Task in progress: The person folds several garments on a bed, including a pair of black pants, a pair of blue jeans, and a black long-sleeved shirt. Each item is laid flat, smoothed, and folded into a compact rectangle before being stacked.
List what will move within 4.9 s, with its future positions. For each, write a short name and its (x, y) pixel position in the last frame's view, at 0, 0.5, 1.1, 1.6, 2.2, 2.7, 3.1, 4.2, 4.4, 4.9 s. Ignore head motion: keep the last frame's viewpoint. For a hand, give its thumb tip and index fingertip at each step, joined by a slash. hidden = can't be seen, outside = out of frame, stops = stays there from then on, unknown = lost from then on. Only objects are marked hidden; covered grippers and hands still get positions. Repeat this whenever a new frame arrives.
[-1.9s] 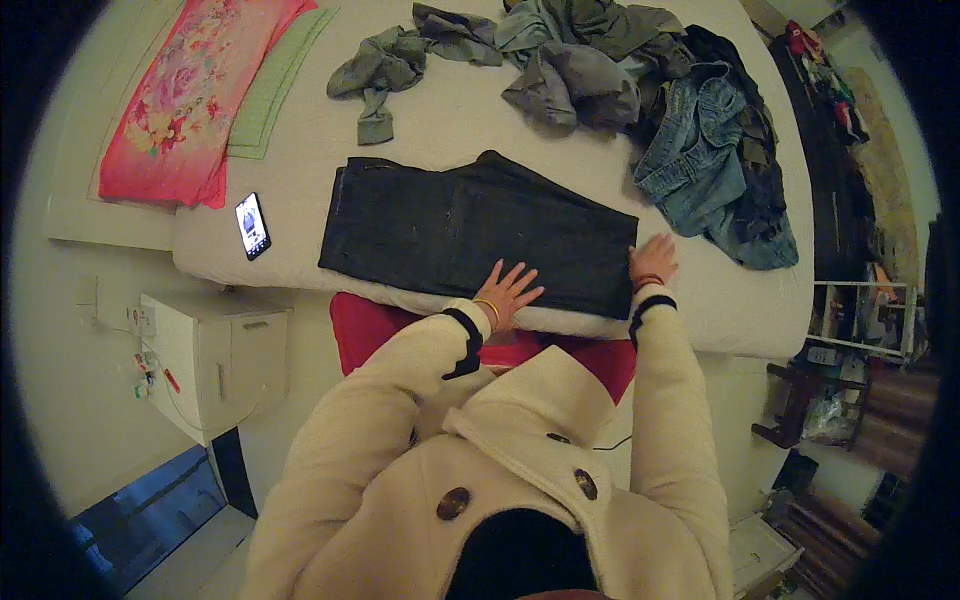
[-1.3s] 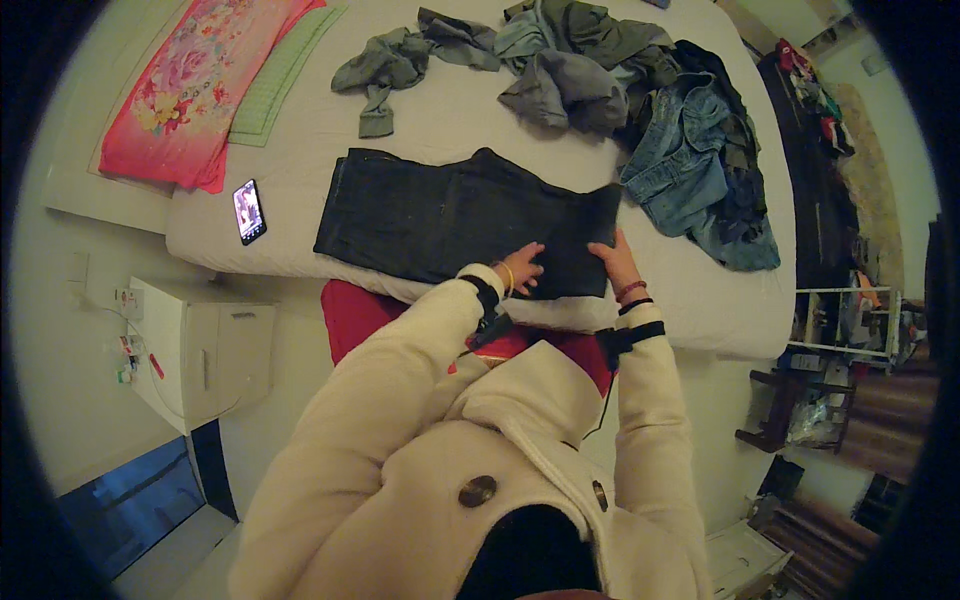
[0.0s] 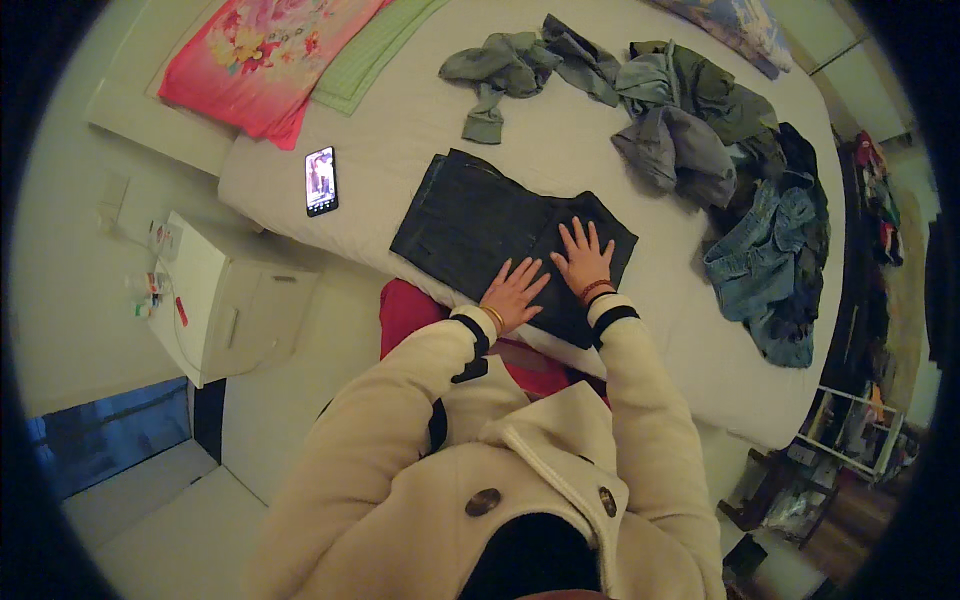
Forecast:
black pants: (510, 240) (513, 242) (538, 249) (580, 262) (582, 264) (668, 277) (625, 294) (725, 370) stops
blue jeans: (762, 258) (762, 258) (762, 258) (762, 258) (762, 258) (762, 258) (762, 258) (762, 258) (762, 258) (764, 237)
left hand: (538, 308)/(546, 275) (537, 298)/(545, 272) (486, 224)/(494, 194) (584, 299)/(588, 281) (550, 288)/(548, 254) (578, 277)/(577, 284) (575, 290)/(570, 293) (662, 355)/(661, 344) (605, 317)/(595, 303) (598, 336)/(588, 304)
right hand: (555, 257)/(563, 225) (601, 280)/(625, 266) (512, 322)/(520, 286) (577, 352)/(575, 348) (604, 294)/(600, 287) (648, 331)/(665, 301) (596, 338)/(591, 327) (715, 402)/(727, 395) (730, 385)/(741, 381) (756, 265)/(755, 271)

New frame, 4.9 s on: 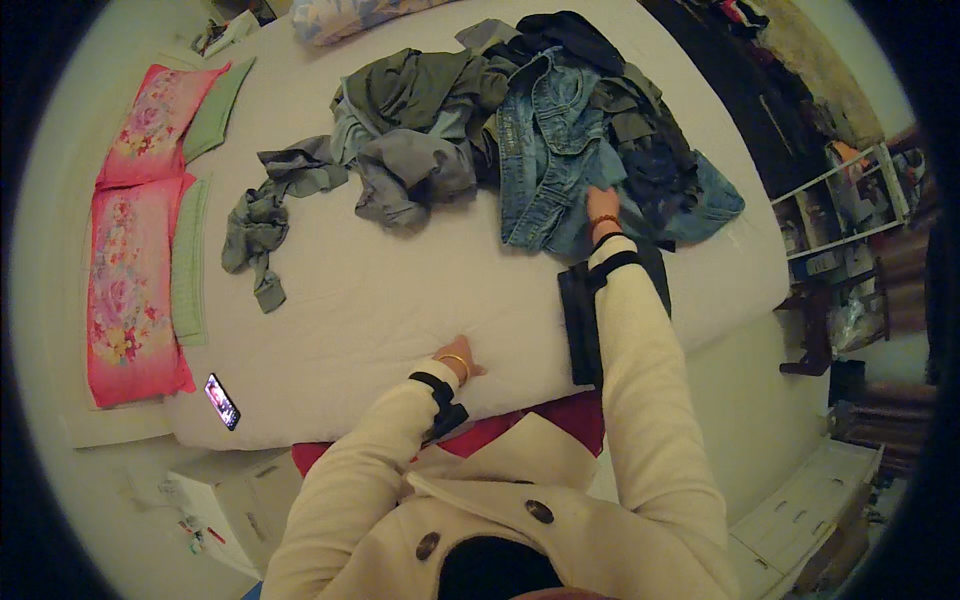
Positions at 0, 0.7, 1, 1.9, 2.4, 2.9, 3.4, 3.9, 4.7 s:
blue jeans: (552, 157) (532, 293) (380, 84) (255, 324) (369, 357) (368, 359) (351, 383) (245, 407) (184, 373)
dark olive garment: (630, 108) (630, 108) (630, 108) (536, 93) (452, 139) (452, 139) (452, 139) hidden hidden
left hand: (483, 371)/(457, 349) (475, 257)/(492, 248) (222, 76)/(246, 53) (242, 341)/(237, 312) (379, 416)/(378, 376) (395, 341)/(364, 302) (321, 335)/(318, 318) (141, 316)/(156, 289) unknown
right hand: (584, 181)/(594, 184) (488, 367)/(484, 352) (603, 279)/(596, 266) (573, 78)/(573, 66) (452, 333)/(464, 297) (510, 396)/(493, 345) (519, 340)/(522, 314) (426, 325)/(419, 280) unknown

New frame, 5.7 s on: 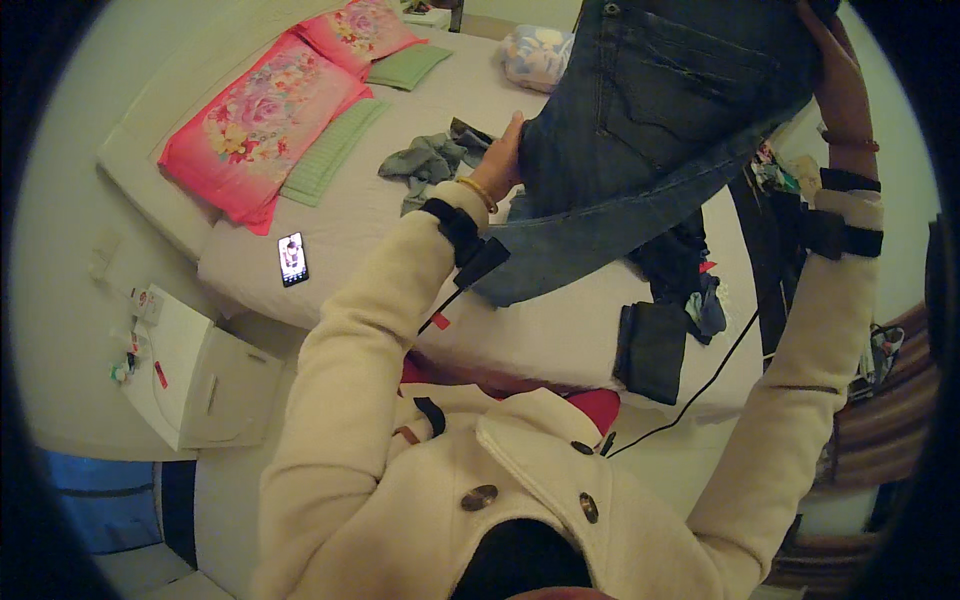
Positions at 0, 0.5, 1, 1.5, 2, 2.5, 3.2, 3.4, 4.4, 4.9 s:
blue jeans: (660, 127) (679, 166) (655, 181) (643, 132) (653, 196) (655, 200) (567, 229) (590, 210) (607, 233) (615, 232)
left hand: (519, 116)/(546, 131) (531, 164)/(540, 190) (539, 159)/(560, 169) (514, 88)/(501, 72) (548, 197)/(557, 174) (526, 181)/(530, 158) (552, 151)/(554, 137) (597, 137)/(593, 115) (626, 102)/(620, 90) (623, 104)/(618, 92)
right hand: (797, 11)/outside (816, 51)/(806, 24) (808, 102)/(811, 65) (821, 132)/(825, 102) (806, 147)/(806, 119) (800, 150)/(794, 123) (686, 212)/(640, 206) (691, 181)/(663, 175) (696, 204)/(672, 207) (711, 195)/(687, 191)

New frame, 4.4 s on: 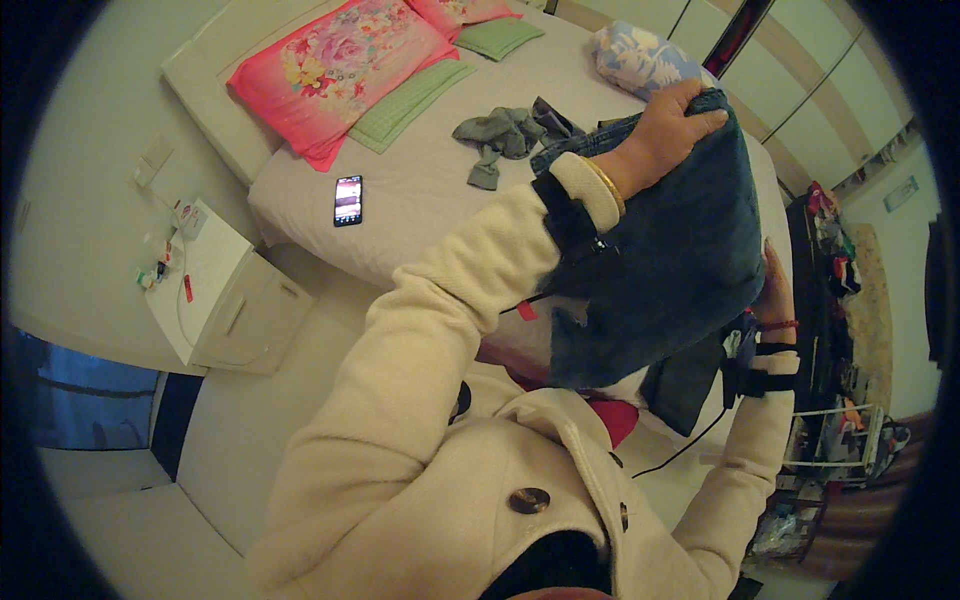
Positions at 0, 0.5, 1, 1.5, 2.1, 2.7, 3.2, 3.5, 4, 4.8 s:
blue jeans: (675, 247) (683, 249) (705, 232) (715, 204) (723, 227) (706, 208) (700, 210) (689, 218) (731, 246) (682, 218)
left hand: (726, 122)/(720, 107) (722, 122)/(718, 109) (699, 78)/(709, 82) outside/(697, 15) outside (615, 106)/(610, 130) (631, 65)/(640, 72) (630, 82)/(642, 100) (725, 142)/(713, 98) (701, 105)/(708, 99)
right hand: (764, 243)/(741, 239) (780, 238)/(758, 227) (842, 247)/(828, 225) (863, 215)/(852, 189) (905, 248)/(884, 221) (846, 158)/(825, 138) (858, 182)/(832, 167) (831, 173)/(816, 160) (836, 199)/(832, 176) (658, 237)/(663, 207)

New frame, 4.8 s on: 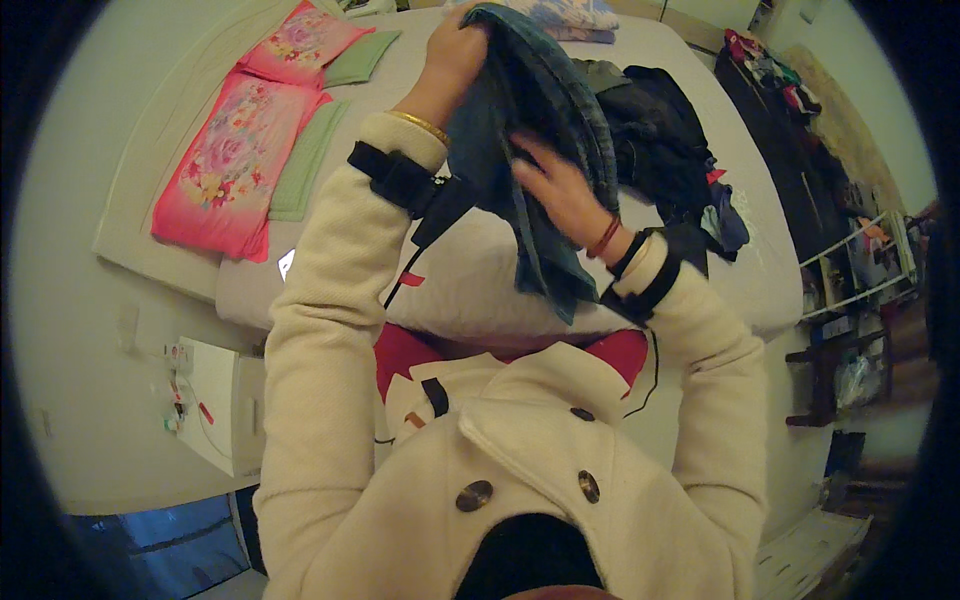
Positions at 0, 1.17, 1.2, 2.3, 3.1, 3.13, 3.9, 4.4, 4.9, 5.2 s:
blue jeans: (540, 135) (546, 139) (546, 139) (526, 250) (460, 228) (461, 228) (485, 250) (495, 255) (507, 270) (498, 271)
left hand: (490, 21)/(502, 9) outside outside (507, 307)/(502, 264) (337, 198)/(322, 189) (330, 199)/(317, 192) (327, 237)/(312, 217) (440, 302)/(441, 272) (450, 317)/(452, 292) (414, 300)/(405, 277)
right hand: (522, 168)/(522, 136) (614, 183)/(611, 174) (619, 184)/(616, 174) (525, 274)/(523, 283) (561, 272)/(558, 278) (568, 275)/(566, 280) (644, 250)/(660, 251) (647, 242)/(655, 235) (686, 273)/(696, 266) (577, 253)/(583, 232)

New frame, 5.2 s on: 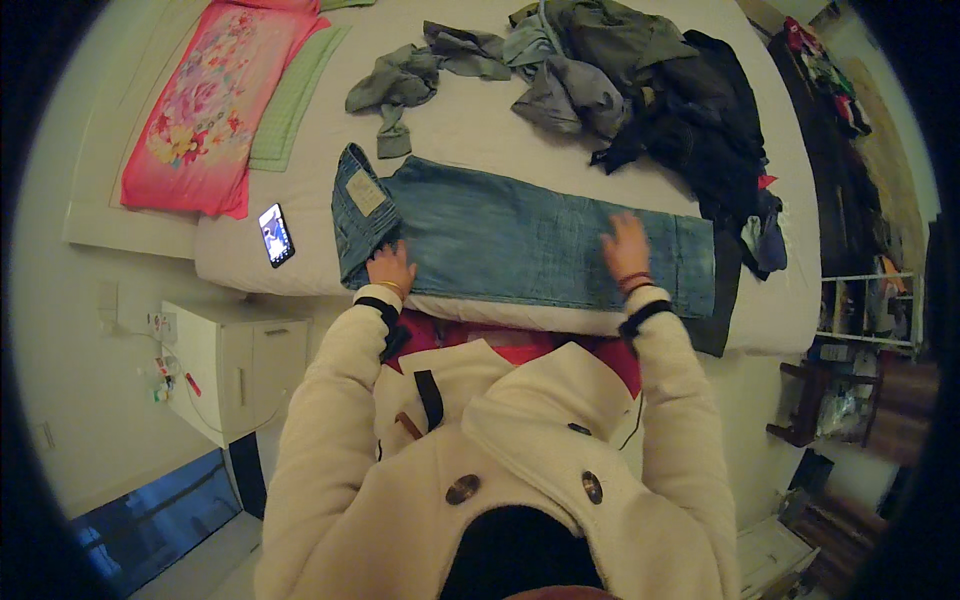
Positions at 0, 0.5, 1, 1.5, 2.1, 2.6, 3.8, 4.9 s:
blue jeans: (510, 240) (473, 240) (496, 249) (496, 249) (506, 248) (510, 243) (442, 233) (445, 221)
left hand: (412, 268)/(403, 241) (366, 267)/(353, 252) (399, 225)/(382, 198) (450, 207)/(445, 176) (526, 293)/(527, 280) (519, 301)/(515, 289) (405, 266)/(398, 244) (390, 249)/(388, 244)
right hand: (604, 240)/(615, 217) (599, 267)/(620, 226) (599, 289)/(624, 241) (628, 226)/(645, 202) (693, 279)/(699, 278) (696, 293)/(705, 293) (503, 190)/(509, 176) (551, 208)/(557, 200)

